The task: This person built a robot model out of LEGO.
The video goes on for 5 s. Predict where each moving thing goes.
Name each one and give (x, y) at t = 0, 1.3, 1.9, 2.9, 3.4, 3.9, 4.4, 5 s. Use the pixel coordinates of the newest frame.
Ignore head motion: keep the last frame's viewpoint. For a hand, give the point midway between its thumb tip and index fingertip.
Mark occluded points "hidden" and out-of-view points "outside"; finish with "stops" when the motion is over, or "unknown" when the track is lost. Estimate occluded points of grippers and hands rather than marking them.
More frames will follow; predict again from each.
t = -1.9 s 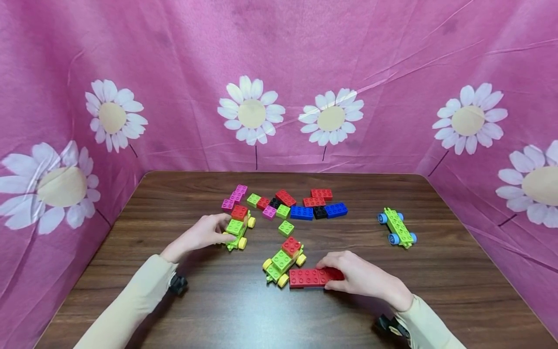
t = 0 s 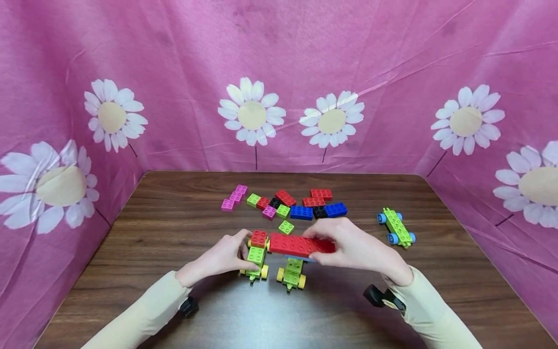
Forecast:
green wheeled brick car with yellow wheels: (256, 256) (252, 257) (259, 258) (272, 266) (273, 269) stops
green wheeled brick car with yellow wheels: (294, 267) (294, 267) (294, 267) (314, 269) stops
long red brick assembly: (301, 246) (278, 238) (284, 237) (296, 244) stops
left hand: (261, 256) (256, 257) (263, 262) (277, 248) stops
right hand: (313, 254) (286, 243) (291, 243) (305, 249) (325, 249) stops

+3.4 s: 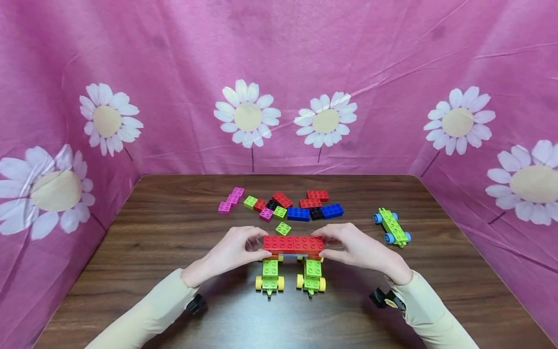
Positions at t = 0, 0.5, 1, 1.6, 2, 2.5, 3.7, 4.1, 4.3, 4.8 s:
left hand: (274, 250) (274, 251) (275, 252) (275, 253) (276, 254) (276, 254) (275, 254) (276, 254) (275, 256) (274, 261)

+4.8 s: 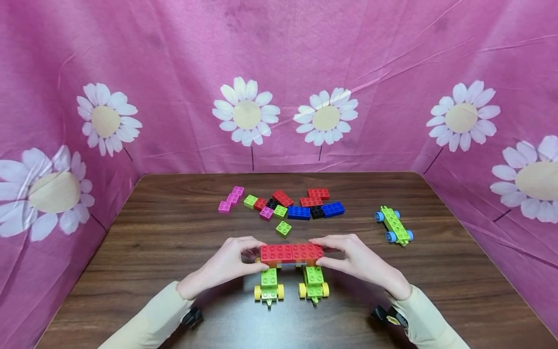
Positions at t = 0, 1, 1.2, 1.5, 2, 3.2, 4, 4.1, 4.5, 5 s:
black square brick: (316, 211) (316, 211) (316, 211) (316, 211) (317, 211) (324, 237) (329, 240) (331, 238) (331, 234) (327, 239)
right hand: (318, 254) (320, 261) (322, 260) (330, 228) (326, 212) (333, 242) (334, 243) (336, 242) (336, 237) (332, 243)

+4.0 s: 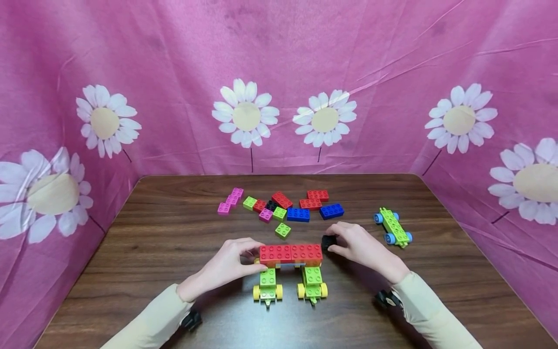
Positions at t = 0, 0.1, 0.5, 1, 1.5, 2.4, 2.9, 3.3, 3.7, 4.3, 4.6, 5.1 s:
left hand: (273, 262) (273, 262) (273, 262) (273, 262) (273, 262) (273, 262) (273, 261) (269, 246) (273, 207) (278, 207) (279, 206) (273, 210)
right hand: (334, 244) (335, 243) (335, 238) (332, 244) (329, 251) (323, 253) (324, 252) stops

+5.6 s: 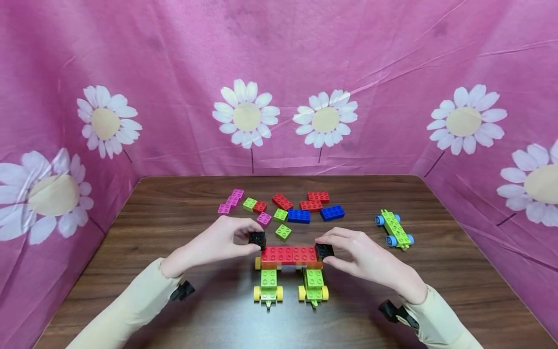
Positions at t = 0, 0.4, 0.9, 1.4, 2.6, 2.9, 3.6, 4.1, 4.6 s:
black square brick: (257, 239) (259, 250) (261, 250) (260, 251) (260, 252) (259, 251) (257, 255) stops
left hand: (265, 244) (269, 253) (271, 254) (271, 254) (271, 255) (271, 257) (269, 262) stops
right hand: (327, 256) (327, 255) (326, 255) (325, 255) (325, 255) (324, 255) (324, 260) (315, 240) (291, 234)

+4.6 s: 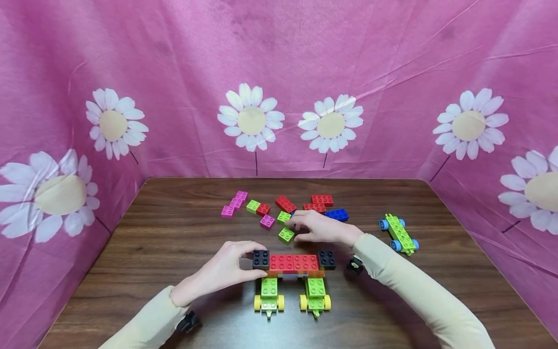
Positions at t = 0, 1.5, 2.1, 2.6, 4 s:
lime green square brick: (286, 235) (295, 248) (293, 257) stops
right hand: (294, 236) (301, 250) (297, 262) (296, 265) (298, 267)

